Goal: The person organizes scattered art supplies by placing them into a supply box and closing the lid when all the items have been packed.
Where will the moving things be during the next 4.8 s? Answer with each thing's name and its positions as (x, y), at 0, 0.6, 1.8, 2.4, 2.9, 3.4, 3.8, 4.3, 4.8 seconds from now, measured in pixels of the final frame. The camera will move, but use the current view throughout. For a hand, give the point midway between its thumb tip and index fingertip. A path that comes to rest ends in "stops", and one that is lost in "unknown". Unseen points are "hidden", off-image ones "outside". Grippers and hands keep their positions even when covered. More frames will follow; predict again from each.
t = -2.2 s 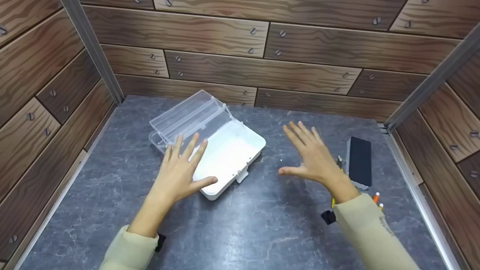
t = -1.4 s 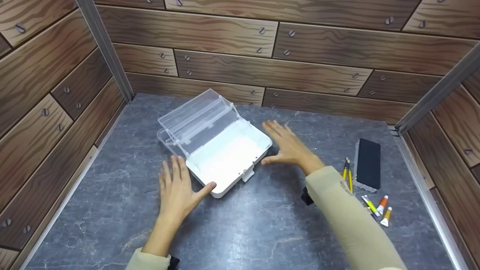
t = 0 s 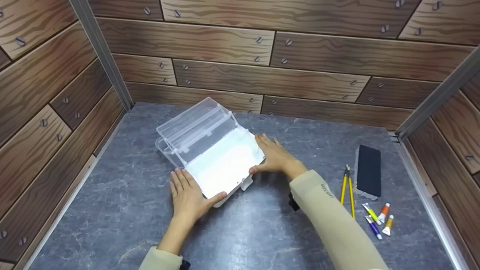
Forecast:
white supply box with clear lid and trays: (214, 151) (218, 153) (249, 159) (265, 165) (271, 169) stops
left hand: (213, 183) (214, 184) (231, 187) unknown
right hand: (260, 155) (265, 160) (293, 186) (306, 195) (315, 199) (314, 202) (314, 196) stops

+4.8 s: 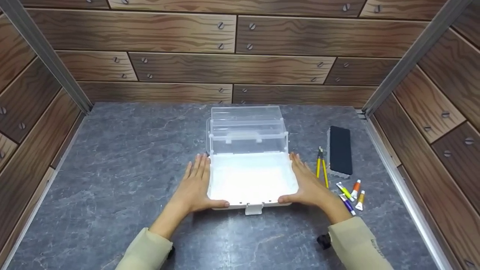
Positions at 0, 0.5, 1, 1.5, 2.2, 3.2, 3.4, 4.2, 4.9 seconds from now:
dark-lidded paint palette case: (340, 151) (340, 151) (340, 151) (340, 151) (340, 151) (339, 146) (338, 146) (323, 139) (287, 147)
right hand: (290, 180) (288, 178) (290, 177) (313, 162) (328, 151) (332, 150) (334, 150) (323, 144) (293, 160)

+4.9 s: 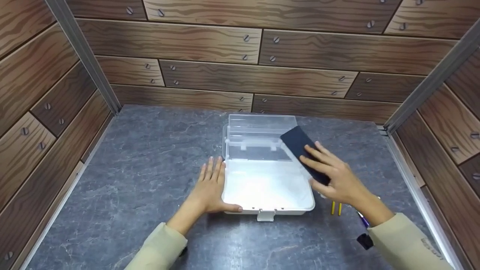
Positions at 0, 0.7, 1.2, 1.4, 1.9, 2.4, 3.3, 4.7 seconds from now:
dark-lidded paint palette case: (307, 156) (280, 178) (268, 187) (265, 188) (262, 190) (263, 191) (261, 190) (263, 195)
right hand: (310, 171) (290, 195) (283, 203) (281, 206) (278, 208) (277, 207) (272, 204) (308, 187)

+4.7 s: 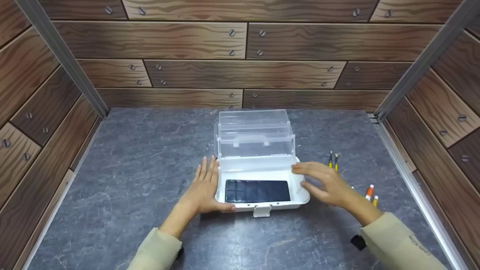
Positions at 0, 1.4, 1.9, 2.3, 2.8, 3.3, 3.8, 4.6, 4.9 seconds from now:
yellow paintbrush: (337, 168) (337, 168) (337, 168) (337, 168) (337, 168) (338, 179) (338, 180) (334, 177) (325, 168)
right hand: (302, 180) (352, 166) (344, 169) (340, 171) (337, 173) (338, 174) (338, 175) (335, 170) (326, 162)

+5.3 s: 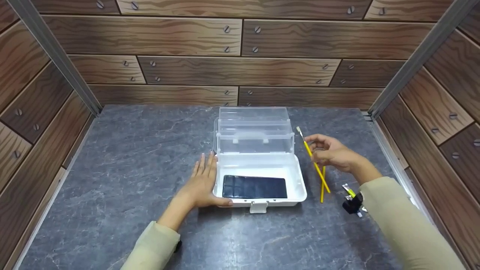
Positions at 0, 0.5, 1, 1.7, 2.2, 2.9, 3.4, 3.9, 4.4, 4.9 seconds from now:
yellow paintbrush: (313, 160) (309, 152) (300, 135) (283, 114) (273, 113) (266, 115) (262, 121) (258, 128) (255, 132) (255, 133)
right hand: (313, 154) (307, 146) (300, 129) (284, 111) (273, 111) (266, 113) (262, 122) (260, 129) (260, 133) (261, 134)

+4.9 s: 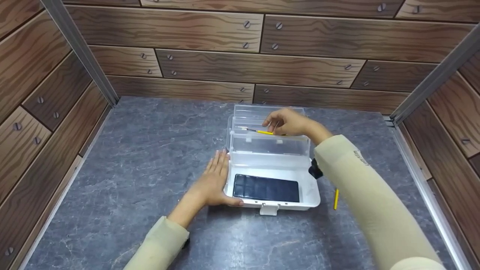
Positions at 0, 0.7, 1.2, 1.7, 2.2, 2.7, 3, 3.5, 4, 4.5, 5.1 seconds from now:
yellow paintbrush: (337, 194) (337, 194) (337, 194) (337, 194) (337, 194) (337, 194) (337, 194) (337, 194) (345, 185) stops
right hand: (276, 134) (283, 132) (320, 136) (349, 150) (353, 163) (350, 170) (349, 170) (346, 171) (344, 172) stops

